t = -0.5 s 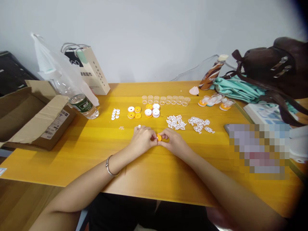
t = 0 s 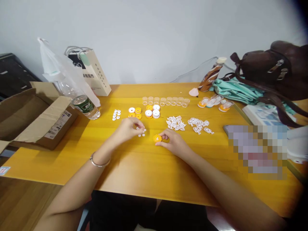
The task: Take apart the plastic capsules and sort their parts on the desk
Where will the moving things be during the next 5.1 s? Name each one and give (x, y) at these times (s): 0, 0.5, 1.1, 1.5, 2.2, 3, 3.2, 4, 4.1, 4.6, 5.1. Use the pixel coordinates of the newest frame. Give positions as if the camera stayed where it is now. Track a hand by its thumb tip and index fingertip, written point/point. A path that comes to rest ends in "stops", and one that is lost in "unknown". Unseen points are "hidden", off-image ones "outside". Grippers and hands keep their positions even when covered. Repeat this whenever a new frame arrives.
orange plastic disc: (157, 138) (157, 138) (157, 137) (161, 137) (138, 116) stops
small white disc: hidden hidden hidden hidden (157, 138) (157, 138) (158, 139) (158, 141) (159, 141) (113, 104) (117, 117)
clear capsule cover: (205, 101) (205, 101) (205, 101) (205, 101) (205, 101) (205, 101) (206, 102) (195, 101) (183, 110) (161, 137) (163, 141)
orange plastic disc: (202, 105) (202, 105) (202, 105) (202, 105) (202, 105) (202, 105) (201, 104) (191, 104) (179, 112) (163, 140) (163, 143)
left hand: (142, 130)/(143, 130) (123, 128)/(121, 129) (134, 126)/(135, 125) (154, 141)/(159, 141) (137, 118)/(138, 118) (153, 139)/(157, 133) (155, 141)/(160, 136) (157, 140)/(158, 140) (158, 141)/(158, 141) (113, 106)/(113, 106) (118, 119)/(117, 120)
right hand: (156, 144)/(161, 139) (157, 144)/(161, 139) (158, 142)/(158, 137) (160, 141)/(160, 136) (166, 130)/(164, 127) (193, 112)/(192, 109) (204, 102)/(211, 95) (191, 104)/(195, 96) (179, 112)/(182, 102) (160, 141)/(158, 134) (162, 147)/(161, 140)

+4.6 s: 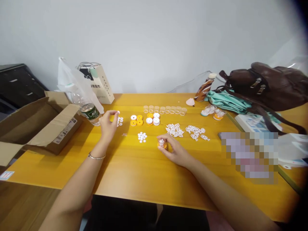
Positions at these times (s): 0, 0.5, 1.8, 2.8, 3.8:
small white disc: (118, 112) (121, 124) stops
left hand: (118, 114)/(117, 113) (121, 125)/(120, 126) (161, 146)/(159, 141) (159, 151)/(160, 147) (160, 152)/(160, 148)
right hand: (161, 147)/(158, 140) (162, 152)/(162, 146) (157, 149)/(159, 147) (161, 148)/(160, 141) (157, 148)/(161, 145)

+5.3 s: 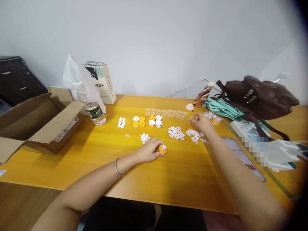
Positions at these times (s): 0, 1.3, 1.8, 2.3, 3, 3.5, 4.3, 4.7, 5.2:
orange plastic disc: (163, 150) (162, 148) (163, 148) (168, 154) stops
white lattice piece: (164, 147) (165, 147) (169, 145) (172, 139) (173, 144) (169, 146) (169, 145) (169, 143) (172, 139)
white lattice piece: hidden hidden (169, 145) (172, 140) (172, 145) (168, 146) (168, 145) (165, 142) (162, 138)
left hand: (165, 154)/(164, 147) (164, 153)/(165, 147) (164, 153)/(165, 147) (170, 163)/(170, 149) (172, 148)/(174, 142) (165, 148)/(171, 142) (167, 148)/(171, 143) (165, 145)/(167, 140) (163, 141)/(164, 136)
right hand: (191, 120)/(194, 117) (164, 150)/(165, 143) (169, 147)/(164, 145) (173, 140)/(171, 135) (175, 146)/(175, 141) (169, 145)/(168, 143) (169, 144)/(168, 144) (168, 143)/(169, 147) (173, 138)/(172, 144)

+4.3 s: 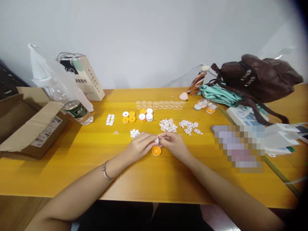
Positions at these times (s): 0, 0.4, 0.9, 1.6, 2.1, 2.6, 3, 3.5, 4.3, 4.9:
white lattice piece: (157, 141) (157, 138) (160, 134) (169, 122) hidden hidden hidden hidden hidden hidden
white lattice piece: (156, 141) (153, 137) (148, 133) (152, 136) (152, 135) (155, 137) (154, 138) (157, 140) (156, 136) (155, 136)
left hand: (155, 144)/(159, 138) (153, 140)/(155, 135) (150, 136)/(150, 131) (153, 139)/(154, 133) (151, 137)/(153, 133) (155, 141)/(155, 135) (154, 141)/(156, 135) (154, 143)/(158, 137) (153, 139)/(154, 134) (154, 138)/(152, 135)
right hand: (158, 139)/(157, 139) (156, 138)/(157, 142) (161, 132)/(161, 138) (167, 121)/(167, 120) (152, 141)/(150, 142) (154, 140)/(154, 141) (157, 138)/(154, 138) (156, 140)/(153, 138) (158, 135)/(156, 134) (157, 138)/(156, 138)

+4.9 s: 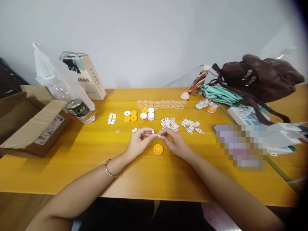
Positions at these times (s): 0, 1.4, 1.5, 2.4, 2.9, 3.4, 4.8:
orange plastic disc: (158, 149) (158, 149) (158, 149) (158, 149) (158, 148) (160, 144) (152, 122)
white lattice piece: (157, 135) (156, 137) (156, 137) (192, 123) hidden hidden hidden
left hand: (156, 136)/(155, 134) (156, 139)/(157, 134) (156, 141)/(158, 135) (155, 141)/(159, 136) (159, 155)/(158, 146) (158, 153)/(157, 145) (156, 153)/(159, 146)
right hand: (159, 137)/(158, 137) (160, 136)/(157, 135) (158, 139)/(156, 138) (190, 121)/(194, 125) (161, 155)/(162, 144) (162, 148)/(162, 143) (160, 142)/(161, 140)

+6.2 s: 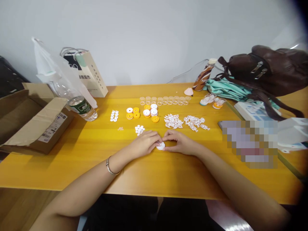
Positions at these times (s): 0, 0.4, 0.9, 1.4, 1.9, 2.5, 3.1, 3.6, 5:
left hand: (159, 143)/(161, 144) (158, 143)/(159, 144) (142, 127)/(142, 127) (147, 127)/(149, 126) (162, 147)/(164, 145) (162, 146)/(163, 144) (156, 135)/(156, 135) (150, 133)/(153, 130) (160, 142)/(156, 142)

